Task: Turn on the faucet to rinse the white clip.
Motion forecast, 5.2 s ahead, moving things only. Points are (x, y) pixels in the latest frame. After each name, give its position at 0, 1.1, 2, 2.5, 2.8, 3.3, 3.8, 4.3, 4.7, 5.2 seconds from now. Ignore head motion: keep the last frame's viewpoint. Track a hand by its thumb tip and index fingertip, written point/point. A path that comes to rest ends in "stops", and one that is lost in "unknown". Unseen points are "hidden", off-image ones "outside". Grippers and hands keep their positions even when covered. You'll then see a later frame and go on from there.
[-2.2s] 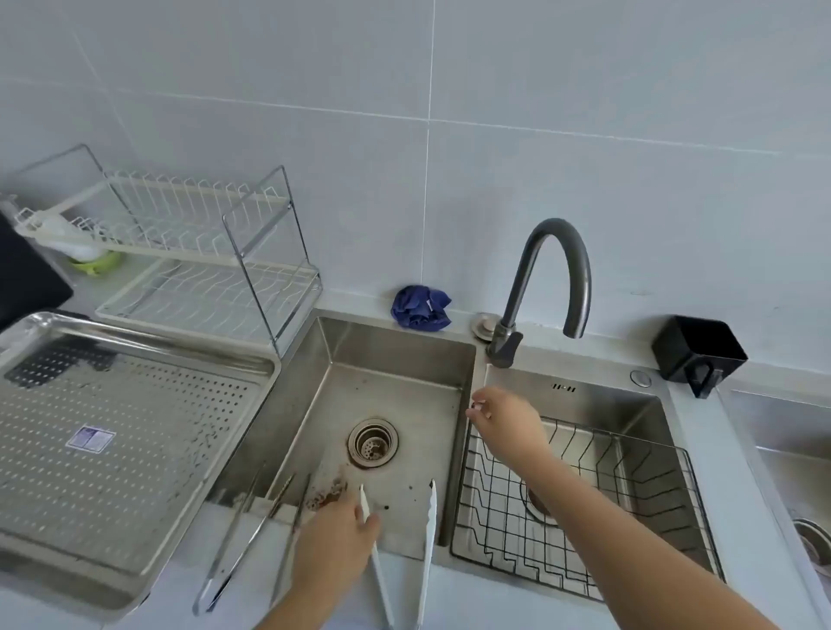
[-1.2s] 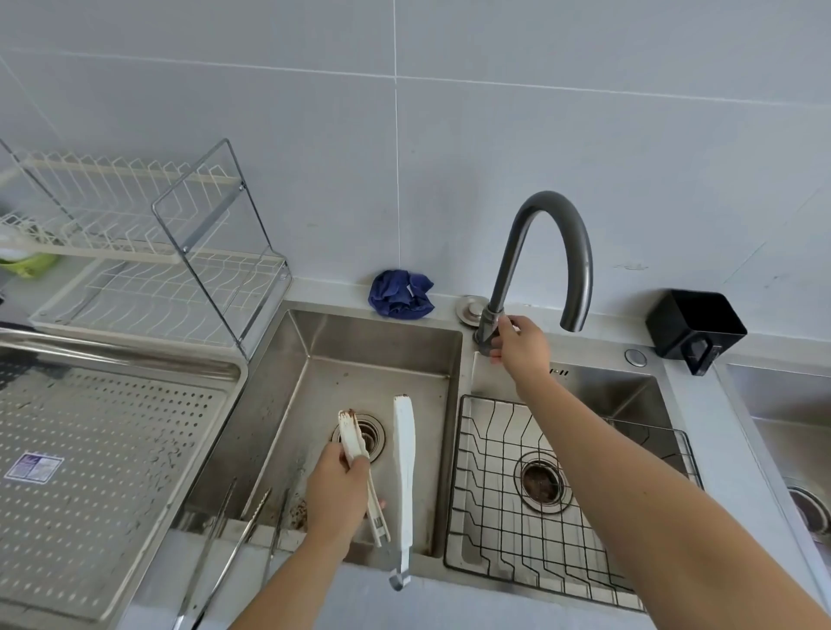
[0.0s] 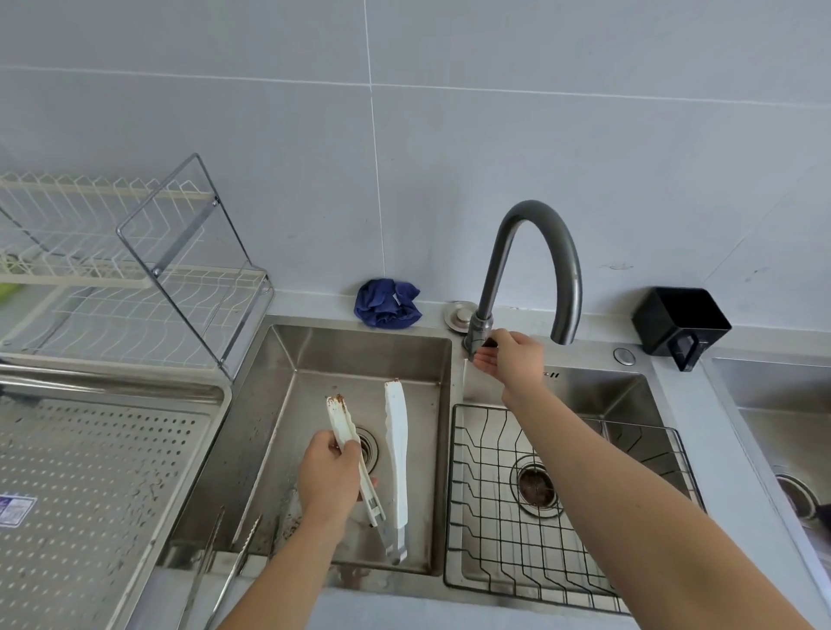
white plastic tongs: (379, 470) (384, 465) (459, 437) (452, 435) (458, 427) (470, 418) (467, 410) (470, 411) (473, 408) (474, 402)
left hand: (350, 445)/(353, 449) (353, 437)/(353, 435) (449, 473)/(456, 456) (441, 470)/(455, 475) (449, 463)/(458, 461) (460, 451)/(453, 461) (453, 443)/(453, 453) (452, 438)/(444, 449) (457, 433)/(448, 445) (455, 429)/(453, 438)
right hand: (496, 342)/(485, 347) (495, 374)/(482, 381) (490, 406)/(476, 410) (494, 403)/(480, 403) (491, 413)/(486, 397) (510, 394)/(496, 402) (498, 411)/(492, 404) (508, 406)/(493, 407) (493, 412)/(496, 396) (492, 412)/(500, 394)

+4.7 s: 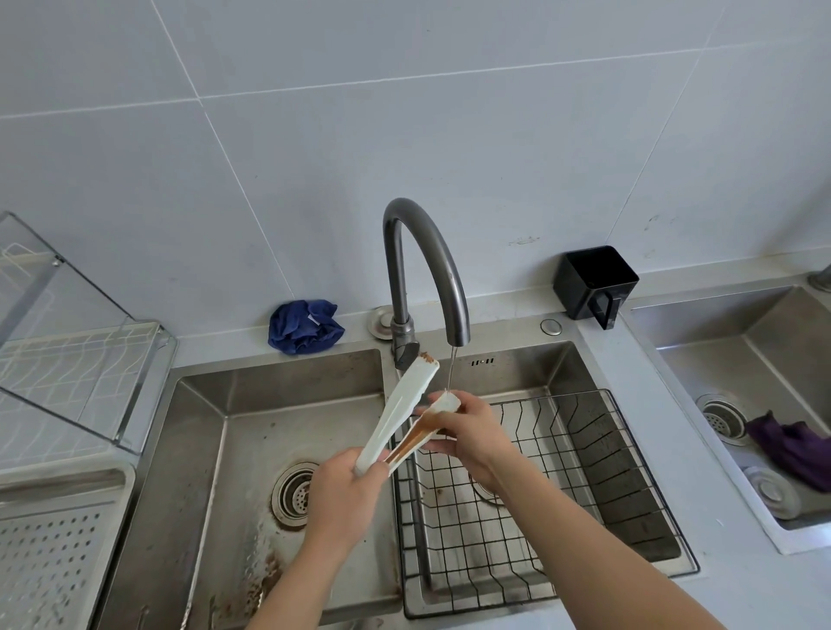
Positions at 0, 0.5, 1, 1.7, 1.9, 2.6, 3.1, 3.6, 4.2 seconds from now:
white plastic tongs: (400, 426) (402, 418) (400, 424) (396, 425) (401, 423) (392, 416) (409, 413) (415, 409) (422, 403)
left hand: (383, 460)/(382, 472) (385, 453)/(386, 462) (384, 456)/(384, 470) (372, 453)/(366, 478) (373, 458)/(364, 478) (369, 440)/(375, 451) (402, 431)/(408, 435) (414, 434)/(419, 415) (423, 429)/(429, 433)
right hand: (425, 421)/(428, 403) (425, 421)/(432, 399) (442, 397)/(426, 404) (441, 413)/(424, 409) (445, 395)/(429, 412) (441, 389)/(426, 377) (433, 403)/(435, 390) (430, 413)/(431, 403) (445, 377)/(449, 376)

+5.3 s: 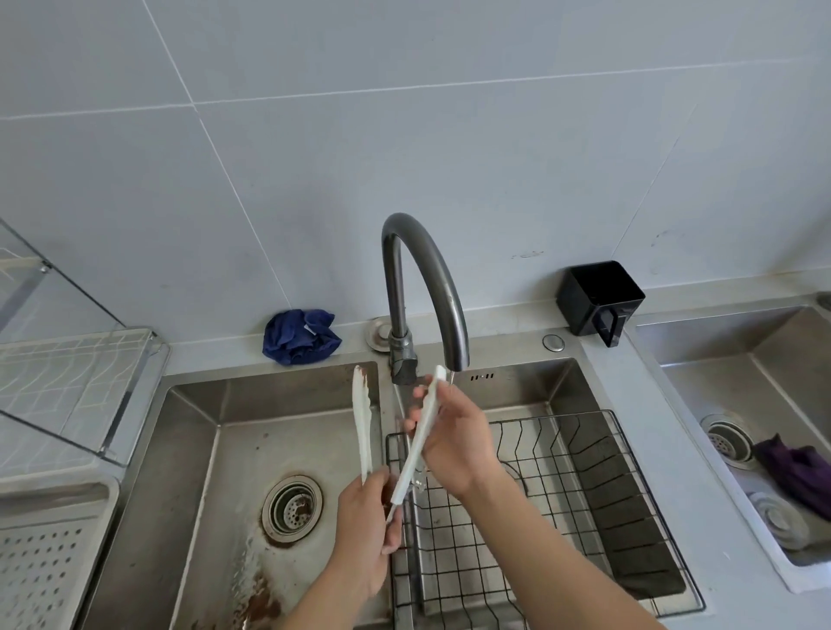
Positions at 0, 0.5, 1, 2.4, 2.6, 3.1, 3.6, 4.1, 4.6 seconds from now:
white plastic tongs: (391, 448) (404, 447) (417, 452) (418, 449) (408, 452) (400, 449) (395, 453) (397, 460) (403, 445)
left hand: (391, 477)/(401, 486) (400, 470)/(409, 487) (404, 444)/(414, 462) (423, 515)/(432, 491) (405, 514)/(402, 506) (396, 509)/(401, 498) (374, 501)/(394, 480) (377, 509)/(396, 500) (380, 493)/(394, 483)
right hand: (433, 380)/(422, 392) (464, 365)/(425, 390) (457, 364)/(435, 397) (463, 387)/(452, 415) (440, 415)/(430, 419) (437, 407)/(432, 426) (439, 417)/(425, 407) (447, 416)/(432, 422) (446, 416)/(431, 425)

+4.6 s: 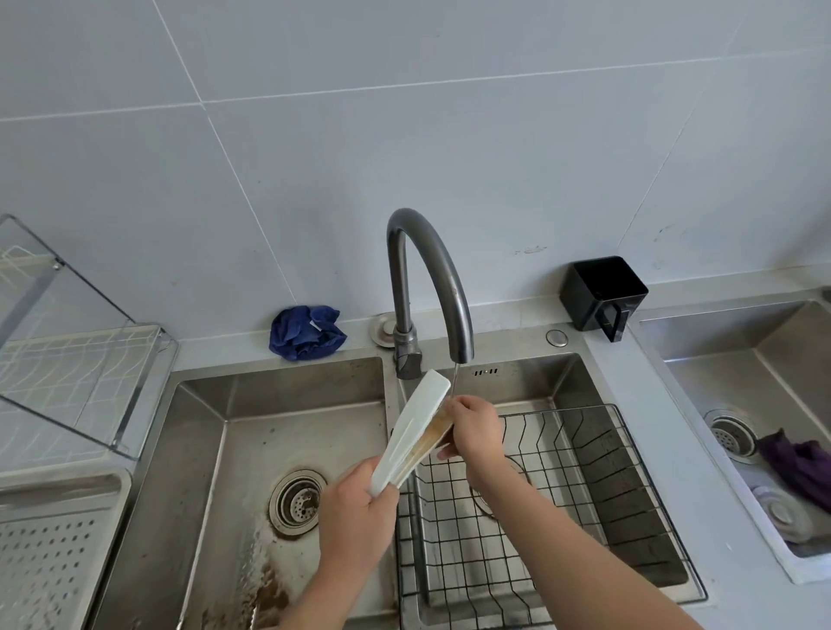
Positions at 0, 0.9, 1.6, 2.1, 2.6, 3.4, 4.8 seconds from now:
white plastic tongs: (409, 438) (403, 439) (410, 431) (416, 411) (436, 416) (440, 419) (427, 448)
left hand: (386, 484)/(400, 475) (383, 474)/(397, 473) (400, 460)/(398, 476) (403, 445)/(406, 451) (434, 441)/(436, 416) (427, 454)/(432, 470) (418, 441)/(439, 474)
right hand: (451, 409)/(436, 419) (428, 436)/(429, 421) (443, 414)/(443, 419) (432, 399)/(424, 409) (470, 394)/(456, 394) (469, 383)/(459, 389) (427, 366)/(412, 399)

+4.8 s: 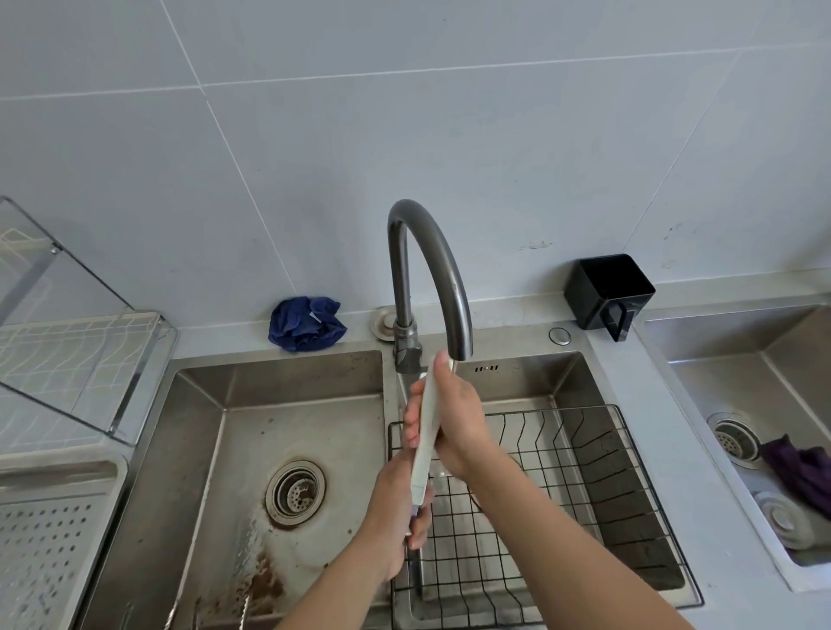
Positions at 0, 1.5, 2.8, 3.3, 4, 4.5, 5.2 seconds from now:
white plastic tongs: (423, 444) (421, 422) (477, 413) (466, 426) (451, 422) (421, 411) (431, 434)
left hand: (415, 437)/(435, 471) (417, 439)/(432, 461) (462, 381)/(473, 411) (449, 434)/(462, 390) (421, 395)/(429, 400) (425, 399)/(418, 379) (435, 416)/(433, 408)
right hand: (426, 362)/(410, 395) (434, 357)/(394, 387) (480, 390)/(471, 416) (483, 406)/(460, 413) (465, 393)/(460, 421) (432, 376)/(419, 393) (441, 379)/(438, 367)

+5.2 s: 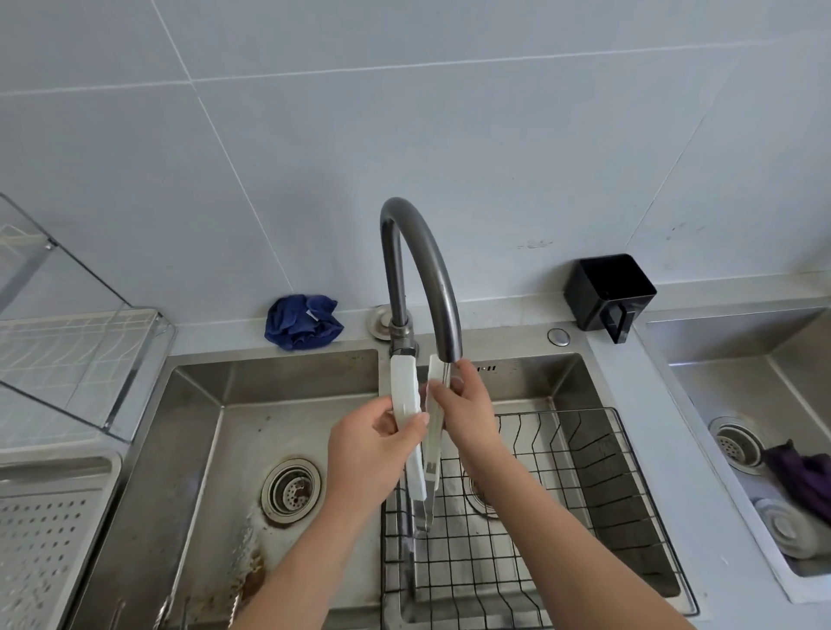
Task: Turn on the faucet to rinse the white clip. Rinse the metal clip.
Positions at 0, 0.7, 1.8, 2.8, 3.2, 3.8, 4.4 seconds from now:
white plastic tongs: (422, 435) (440, 429) (436, 404) (454, 430) (534, 488) (529, 505) (531, 516)
left hand: (426, 417)/(424, 409) (431, 371)/(453, 372) (391, 318)/(417, 341) (372, 351)/(374, 349) (432, 515)/(427, 462) (416, 523)/(413, 476) outside/(225, 626)
right hand: (434, 380)/(431, 367) (412, 371)/(406, 364) (421, 421)/(437, 411) (444, 468)/(454, 428) (519, 522)/(545, 459) (516, 535)/(521, 498) (420, 547)/(428, 550)

